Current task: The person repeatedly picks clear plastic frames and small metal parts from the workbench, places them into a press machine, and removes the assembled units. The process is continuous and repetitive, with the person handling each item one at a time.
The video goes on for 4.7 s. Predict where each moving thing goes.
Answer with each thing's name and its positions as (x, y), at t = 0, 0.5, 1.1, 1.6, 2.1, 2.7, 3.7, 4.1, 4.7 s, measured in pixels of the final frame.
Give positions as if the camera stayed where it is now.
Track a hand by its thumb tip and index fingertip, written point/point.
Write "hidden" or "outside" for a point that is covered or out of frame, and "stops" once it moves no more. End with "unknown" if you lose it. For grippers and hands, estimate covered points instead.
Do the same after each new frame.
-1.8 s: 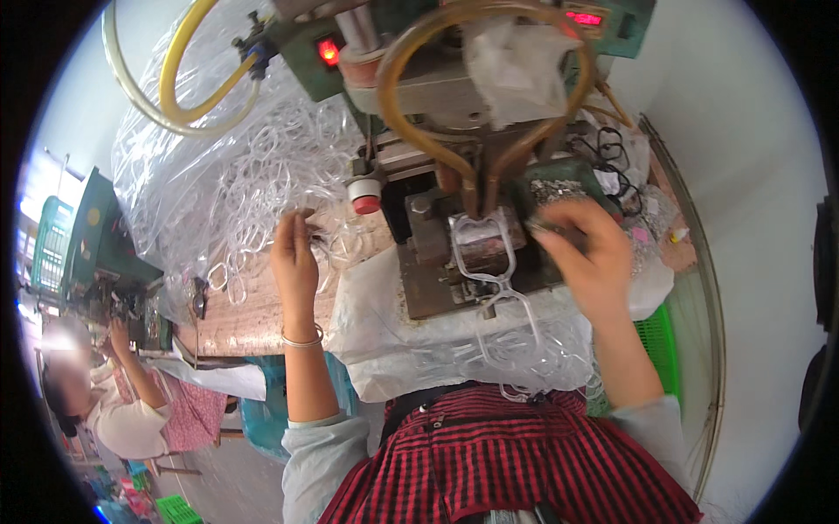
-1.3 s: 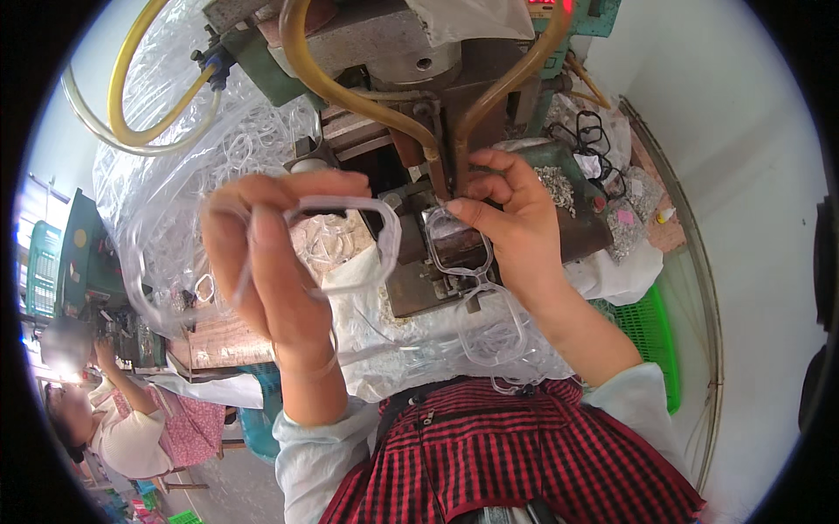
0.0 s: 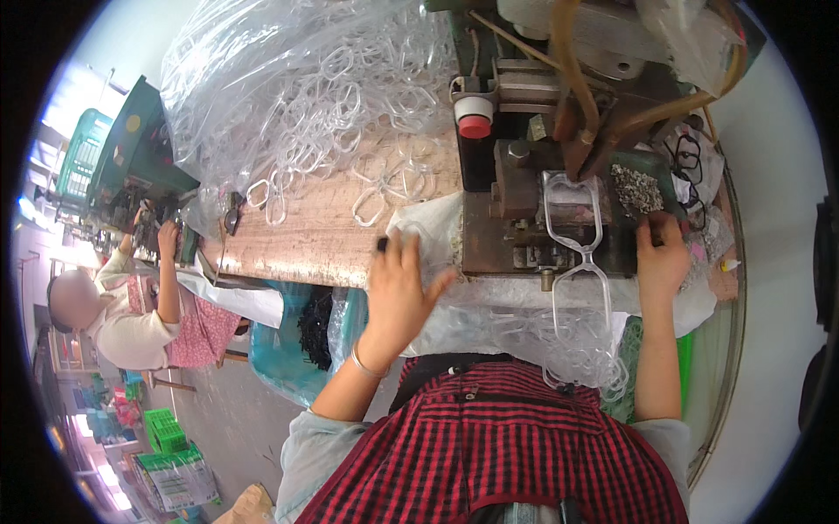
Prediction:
clear plastic eyeglass frame: (385, 189) (385, 189) (404, 184) (486, 203) (571, 262) (584, 261) (584, 261) hidden hidden
clear plastic eyeglass frame: hidden hidden hidden hidden (428, 178) hidden (333, 211) (529, 411) (444, 167)
left hand: (455, 274)/(427, 237) (355, 203)/(345, 204) (351, 161)/(372, 176) (539, 212)/(495, 203) (616, 332)/(590, 319) (497, 270)/(484, 251) (254, 248)/(292, 217) (521, 415)/(504, 379) (529, 132)/(470, 149)
right hand: (643, 224)/(649, 221) (651, 221)/(653, 212) (581, 182)/(606, 144) (598, 211)/(615, 160) (662, 215)/(663, 200) (643, 237)/(653, 218) (653, 214)/(656, 205) (589, 178)/(601, 150) (575, 180)/(605, 127)

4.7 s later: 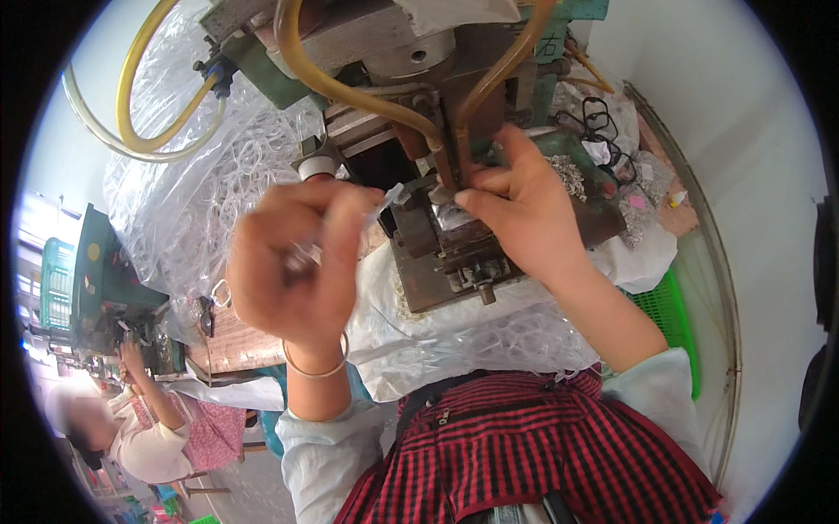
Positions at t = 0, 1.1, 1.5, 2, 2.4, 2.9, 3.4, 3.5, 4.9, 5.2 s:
clear plastic eyeglass frame: (328, 242) (494, 268) (493, 268) (493, 268) (493, 268) (493, 268) hidden hidden hidden hidden
clear plastic eyeglass frame: hidden hidden hidden (296, 254) (301, 265) (276, 234) (482, 302) (492, 268) stops
left hand: (367, 197)/(323, 232) (519, 350)/(497, 337) (320, 211)/(308, 225) (275, 240)/(274, 241) (270, 245)/(268, 203) (253, 203)/(284, 167) (501, 281)/(514, 302) (498, 246)/(518, 266) (301, 246)/(301, 241) (323, 178)/(317, 175)
right hand: (467, 199)/(485, 135) (574, 207)/(578, 196) (572, 178)/(571, 169) (586, 182)/(580, 175) (505, 170)/(501, 154) (467, 197)/(477, 149) (574, 207)/(565, 192) (572, 207)/(563, 189) (606, 222)/(604, 213) (506, 184)/(510, 156)

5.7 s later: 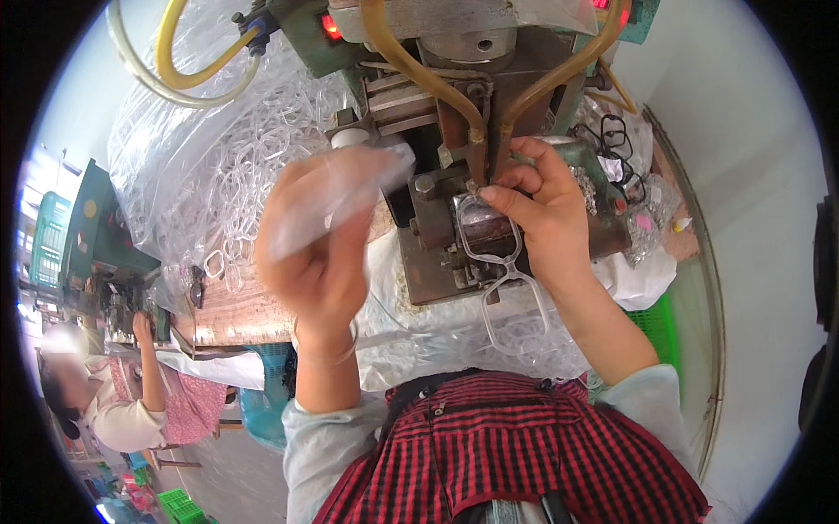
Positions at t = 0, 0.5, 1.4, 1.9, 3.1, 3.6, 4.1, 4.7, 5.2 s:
clear plastic eyeglass frame: (334, 199) (510, 267) (509, 269) (509, 269) hidden hidden hidden hidden hidden
clear plastic eyeglass frame: hidden hidden hidden hidden (475, 271) (351, 154) (350, 158) (501, 271) (506, 268)
left hand: (320, 209)/(327, 178) (492, 294)/(516, 278) (299, 233)/(284, 218) (292, 199)/(289, 188) (474, 285)/(485, 266) (327, 171)/(340, 147) (321, 178)/(341, 152) (499, 291)/(520, 279) (499, 289)/(520, 274)
right hand: (490, 194)/(498, 148) (572, 216)/(564, 201) (589, 222)/(593, 210) (599, 224)/(600, 217) (615, 208)/(619, 199) (485, 199)/(502, 156) (501, 205)/(504, 155) (575, 225)/(570, 209) (580, 195)/(584, 191)

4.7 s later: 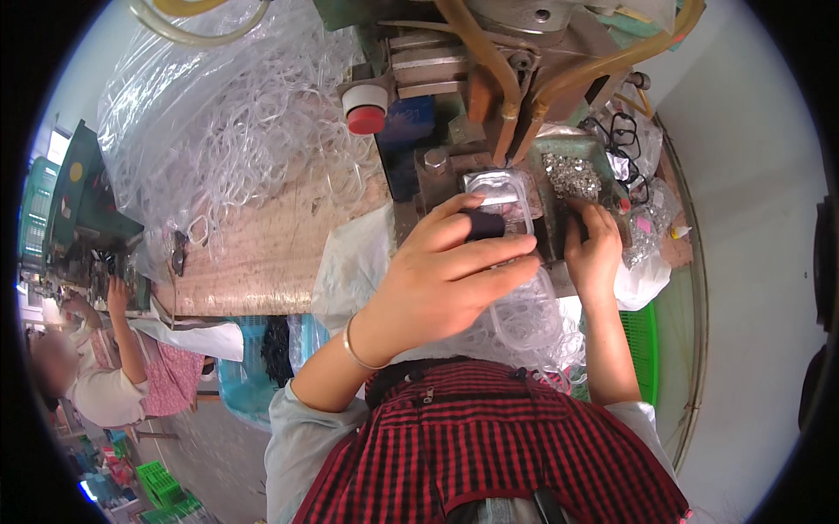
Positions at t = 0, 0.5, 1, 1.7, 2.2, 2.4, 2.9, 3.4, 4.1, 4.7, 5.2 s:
clear plastic eyeglass frame: hidden hidden hidden hidden (316, 174) (332, 199) (494, 261) (514, 261) stops
clear plastic eyeglass frame: hidden hidden hidden hidden hidden hidden hidden hidden hidden (279, 167) (364, 132)
left hand: (502, 280)/(528, 269) (503, 277)/(528, 264) (494, 278)/(522, 265) (341, 163)/(309, 145) (311, 177)/(314, 172) (309, 194)/(319, 180) (476, 273)/(485, 264) (501, 277)/(526, 264) (251, 195)/(241, 193) (279, 161)/(277, 147) (286, 177)/(308, 132)
right hand: (580, 219)/(577, 202) (589, 189)/(592, 186) (593, 224)/(599, 215) (595, 202)/(596, 194) (513, 171)/(523, 142) (504, 176)/(524, 134) (551, 230)/(573, 178) (596, 212)/(600, 204) (582, 195)/(583, 187) (553, 204)/(568, 167) (496, 178)/(521, 127)

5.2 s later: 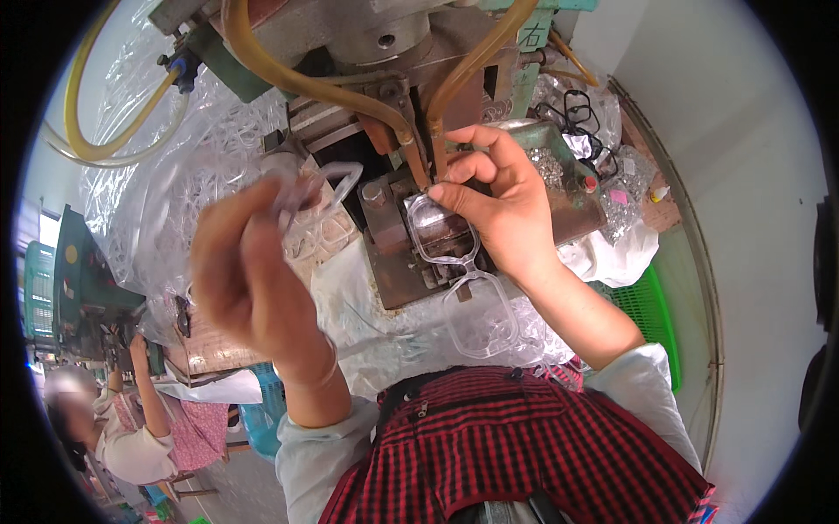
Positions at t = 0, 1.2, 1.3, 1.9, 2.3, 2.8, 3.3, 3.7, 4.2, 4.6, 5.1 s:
clear plastic eyeglass frame: (278, 196) (457, 268) (457, 268) (457, 268) (457, 268) (459, 270) hidden hidden hidden hidden hidden
clear plastic eyeglass frame: hidden (308, 238) (308, 238) (284, 248) (319, 249) (322, 264) (461, 268) stops
clear plastic eyeglass frame: hidden hidden hidden hidden hidden hidden (308, 247) (308, 247) (308, 235) (301, 229) (240, 259)
left hand: (231, 247)/(241, 205) (389, 321)/(389, 305) (356, 323)/(352, 310) (265, 229)/(271, 233) (306, 247)/(307, 232) (320, 272)/(334, 246) (453, 293)/(472, 275) (460, 320)/(479, 295) (301, 225)/(307, 207) (292, 217)/(286, 200) (235, 297)/(230, 248)
right hand: (433, 194)/(448, 139) (556, 204)/(556, 198) (559, 204)/(559, 199) (583, 207)/(583, 200) (441, 180)/(452, 136) (453, 224)/(464, 163) (571, 170)/(571, 155) (541, 212)/(545, 206) (527, 188)/(527, 178) (491, 193)/(493, 170) (436, 188)/(448, 142)

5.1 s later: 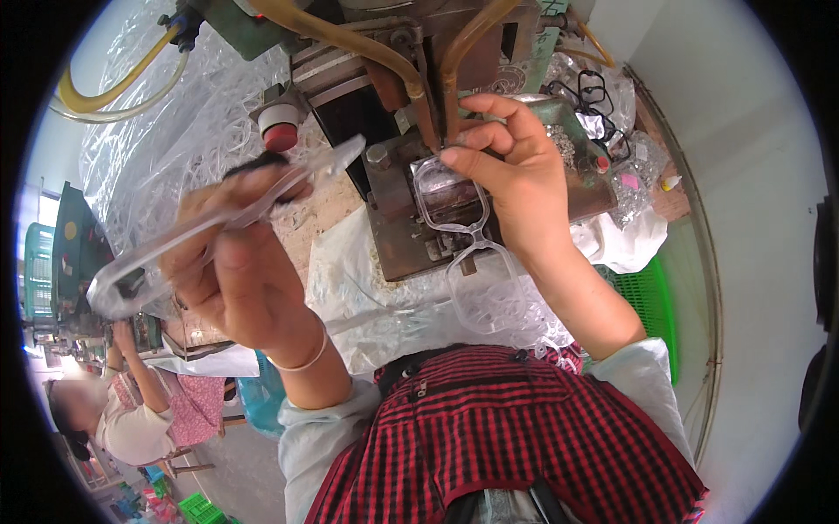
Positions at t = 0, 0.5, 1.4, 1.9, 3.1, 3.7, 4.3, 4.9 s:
clear plastic eyeglass frame: (233, 220) (472, 242) (492, 235) (492, 235) hidden hidden hidden hidden
clear plastic eyeglass frame: hidden hidden hidden hidden (311, 212) (311, 212) (315, 208) (279, 228)
left hand: (224, 260)/(220, 206) (453, 264)/(478, 250) (253, 272)/(240, 262) (280, 217)/(275, 207) (464, 263)/(484, 252) (468, 277)/(487, 253) (312, 206)/(303, 214) (254, 240)/(265, 228)
right hand: (446, 154)/(460, 107) (546, 170)/(542, 158) (575, 177)/(578, 166) (585, 191)/(582, 182) (550, 185)/(543, 174) (549, 183)/(552, 177) (561, 186)/(565, 180) (504, 143)/(503, 132)

